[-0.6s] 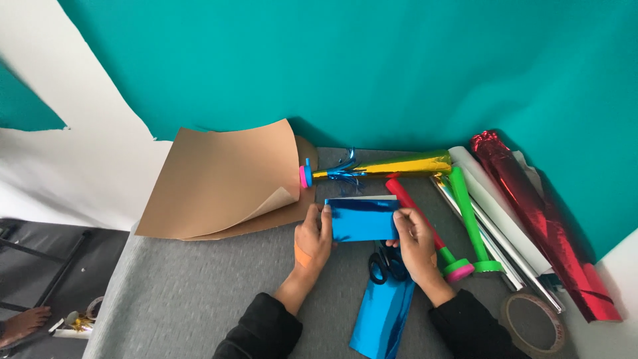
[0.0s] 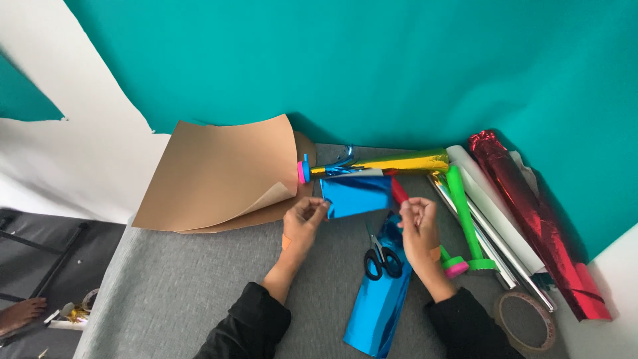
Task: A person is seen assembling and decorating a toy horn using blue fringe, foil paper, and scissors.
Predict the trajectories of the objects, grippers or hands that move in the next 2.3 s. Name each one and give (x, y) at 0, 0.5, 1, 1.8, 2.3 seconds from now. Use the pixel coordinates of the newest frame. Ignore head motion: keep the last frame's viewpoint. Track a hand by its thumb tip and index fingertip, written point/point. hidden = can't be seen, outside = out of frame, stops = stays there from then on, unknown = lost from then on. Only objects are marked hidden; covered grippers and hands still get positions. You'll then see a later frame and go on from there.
small folded blue foil piece: (356, 195) (353, 189) (339, 173) (357, 185) (361, 189)
black-handled scissors: (380, 255) (379, 255) (371, 248) (351, 252) (350, 254)
left hand: (327, 205)/(328, 203) (322, 202)/(324, 203) (306, 192)/(308, 195) (328, 205)/(326, 205) (330, 209)/(330, 208)
right hand: (405, 203)/(410, 202) (381, 271)/(383, 244) (380, 263)/(376, 237) (346, 264)/(338, 251) (344, 265)/(335, 252)

